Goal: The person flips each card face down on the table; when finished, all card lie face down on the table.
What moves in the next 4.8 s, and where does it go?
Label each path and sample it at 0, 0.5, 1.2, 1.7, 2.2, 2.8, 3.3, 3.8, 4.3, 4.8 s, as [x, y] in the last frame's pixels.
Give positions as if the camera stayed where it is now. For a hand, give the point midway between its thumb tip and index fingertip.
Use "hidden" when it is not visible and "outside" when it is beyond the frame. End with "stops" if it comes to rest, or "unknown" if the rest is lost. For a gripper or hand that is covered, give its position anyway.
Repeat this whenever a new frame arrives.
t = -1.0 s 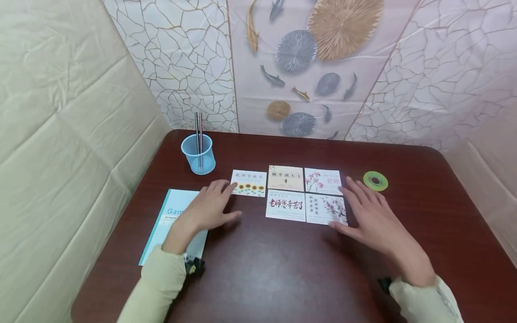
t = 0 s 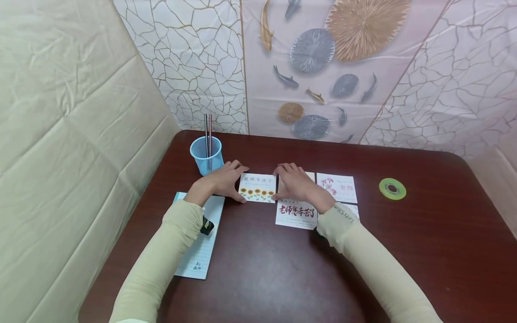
sunflower card: [258, 188] [258, 187] [257, 184] [258, 184] [254, 176] [261, 176] [260, 178] [257, 188] [256, 190] [261, 195]
left hand: [253, 185] [255, 186] [255, 183] [271, 184] [266, 174] [262, 168] [258, 169] [248, 185] [248, 188] [255, 185]

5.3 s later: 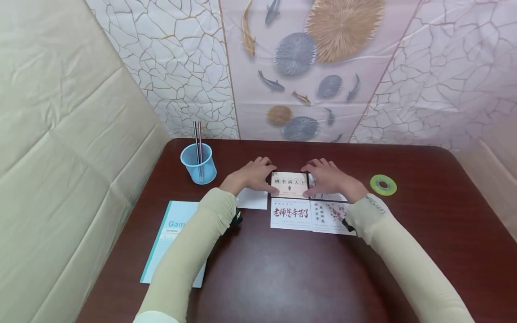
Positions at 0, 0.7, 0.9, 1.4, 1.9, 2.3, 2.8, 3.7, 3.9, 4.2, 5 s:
beige card with black characters: [289, 185] [301, 181] [302, 184] [297, 181] [302, 181] [305, 176] [307, 175] [297, 184] [297, 184] [312, 191] [312, 191]
pink flower card: [326, 195] [326, 195] [326, 195] [326, 195] [326, 195] [326, 195] [326, 195] [326, 195] [326, 195] [326, 195] [346, 184]
left hand: [281, 179] [286, 181] [284, 181] [282, 178] [298, 179] [300, 168] [293, 162] [280, 183] [281, 183] [296, 182] [325, 184]
right hand: [306, 182] [308, 182] [309, 181] [309, 181] [302, 178] [304, 180] [304, 182] [310, 185] [312, 183] [335, 179] [348, 184]

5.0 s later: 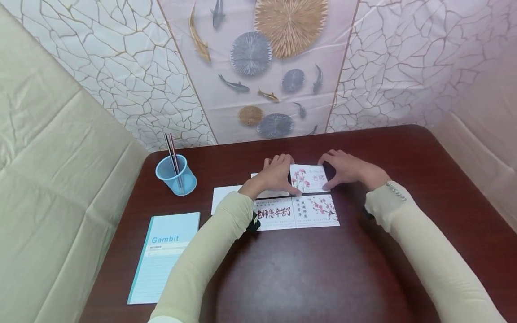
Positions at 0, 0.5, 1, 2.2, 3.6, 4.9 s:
pink flower card: [309, 179] [308, 179] [295, 178] [304, 174] [308, 180] [310, 183]
left hand: [302, 178] [298, 175] [302, 172] [296, 162] [297, 181] [305, 209]
right hand: [325, 176] [325, 175] [307, 171] [315, 174] [326, 179] [333, 207]

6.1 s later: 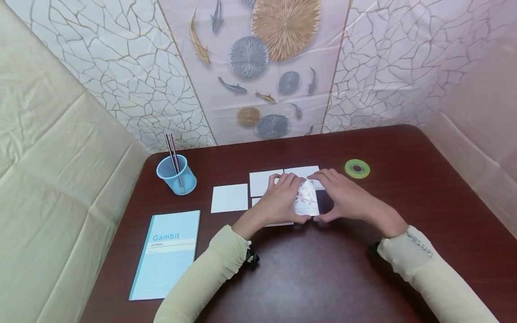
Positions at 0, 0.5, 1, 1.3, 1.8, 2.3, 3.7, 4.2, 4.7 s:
plum blossom branch card: [306, 197] [306, 196] [309, 188] [307, 187] [310, 192] [314, 205] [298, 208] stops
left hand: [311, 199] [315, 195] [314, 177] [308, 177] [299, 190] [301, 206] [271, 209] [260, 211] [261, 211]
right hand: [317, 198] [318, 196] [312, 198] [316, 197] [331, 198] [335, 203] [311, 204] [287, 206] unknown

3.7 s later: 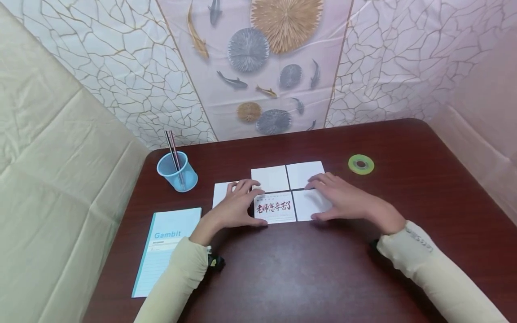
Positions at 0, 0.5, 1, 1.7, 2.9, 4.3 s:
red calligraphy card: [274, 208] [274, 208] [274, 208] [272, 209] [268, 199] [268, 199]
left hand: [273, 207] [262, 208] [262, 208] [264, 210] [279, 198] [261, 196]
right hand: [313, 202] [289, 204] unknown

